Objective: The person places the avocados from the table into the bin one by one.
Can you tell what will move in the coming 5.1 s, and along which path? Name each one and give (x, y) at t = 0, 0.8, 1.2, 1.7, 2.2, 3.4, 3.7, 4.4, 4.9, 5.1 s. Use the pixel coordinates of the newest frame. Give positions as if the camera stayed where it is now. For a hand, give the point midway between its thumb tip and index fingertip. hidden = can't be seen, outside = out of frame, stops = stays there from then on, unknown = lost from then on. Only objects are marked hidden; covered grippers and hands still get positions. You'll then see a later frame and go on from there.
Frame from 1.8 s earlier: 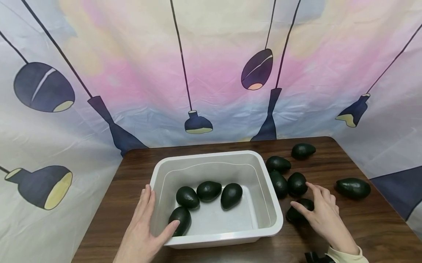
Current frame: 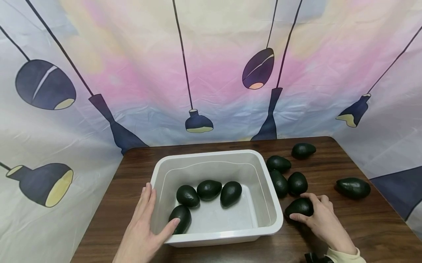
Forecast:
dark green avocado: (299, 210) (308, 189) (317, 181) (322, 173) (320, 170) (284, 169) (276, 170) (257, 179) (207, 223) (207, 223)
right hand: (291, 206) (306, 187) (319, 181) (330, 174) (328, 170) (288, 167) (278, 169) (257, 178) (263, 173) (266, 173)

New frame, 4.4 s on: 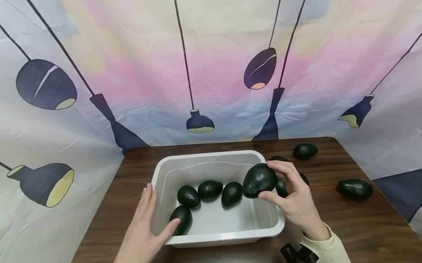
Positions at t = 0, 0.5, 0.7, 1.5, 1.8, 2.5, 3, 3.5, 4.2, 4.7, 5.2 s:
dark green avocado: (259, 180) (208, 225) stops
dark green avocado: (355, 190) (355, 190) (355, 190) (355, 190) (355, 190) (353, 190) (350, 188) (356, 184) (360, 164) (356, 159) (343, 157)
right hand: (258, 179) (265, 175) (268, 174) (297, 172) (323, 172) (352, 176) (346, 181) (352, 179) (360, 162) (357, 157) (345, 154)

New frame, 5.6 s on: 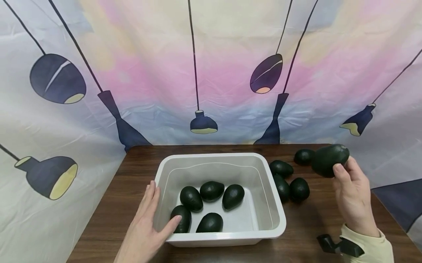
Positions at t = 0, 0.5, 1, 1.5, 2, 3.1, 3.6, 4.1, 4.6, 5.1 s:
dark green avocado: (329, 160) (302, 162) (277, 164) (263, 163) (245, 209) stops
dark green avocado: (299, 190) (299, 190) (299, 190) (299, 190) (299, 190) (299, 190) (298, 188) (299, 189) (300, 189) (306, 185)
right hand: (330, 158) (301, 160) (273, 161) (256, 161) (265, 158) (292, 176) (289, 185) (290, 187) (292, 187) (298, 181)

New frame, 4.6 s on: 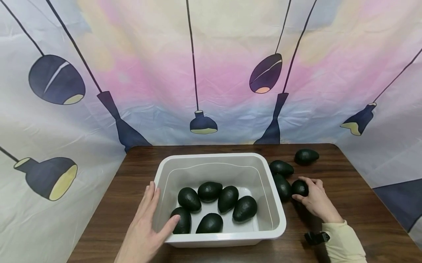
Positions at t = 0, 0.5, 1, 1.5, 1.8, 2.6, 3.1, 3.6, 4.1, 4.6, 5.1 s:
dark green avocado: (300, 189) (306, 185) (311, 171) (312, 164) (312, 164) (303, 165) (295, 166) (284, 168) (224, 223) stops
right hand: (292, 187) (298, 181) (306, 168) (313, 165) (313, 166) (304, 167) (295, 168) (283, 171) (277, 174) (290, 165) (283, 175)

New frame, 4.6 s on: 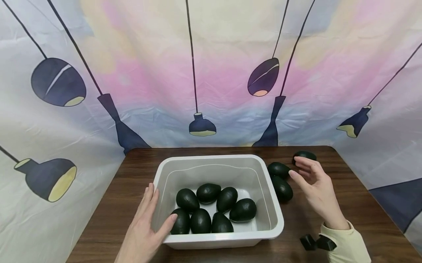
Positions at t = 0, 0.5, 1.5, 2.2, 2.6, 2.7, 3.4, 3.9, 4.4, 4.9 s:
dark green avocado: (282, 189) (282, 189) (281, 188) (283, 186) (289, 177) (292, 174) (302, 162) (307, 159) (299, 161) (279, 170)
right hand: (288, 166) (281, 176) (274, 185) (277, 184) (285, 176) (288, 174) (302, 164) (308, 163) (299, 166) (278, 174)

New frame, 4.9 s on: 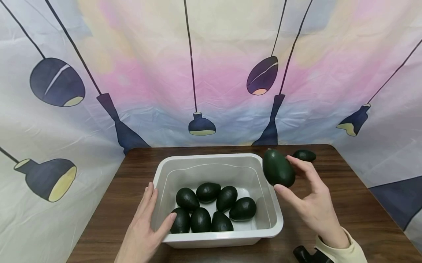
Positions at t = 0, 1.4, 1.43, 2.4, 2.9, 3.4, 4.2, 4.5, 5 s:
dark green avocado: (278, 169) (216, 183) stops
dark green avocado: (278, 169) (278, 169) (278, 169) (277, 170) (279, 171) (288, 162) (295, 151) (291, 151) (282, 155)
right hand: (278, 173) (282, 164) (282, 164) (273, 168) (275, 169) (288, 160) (298, 151) (295, 151) (286, 154)

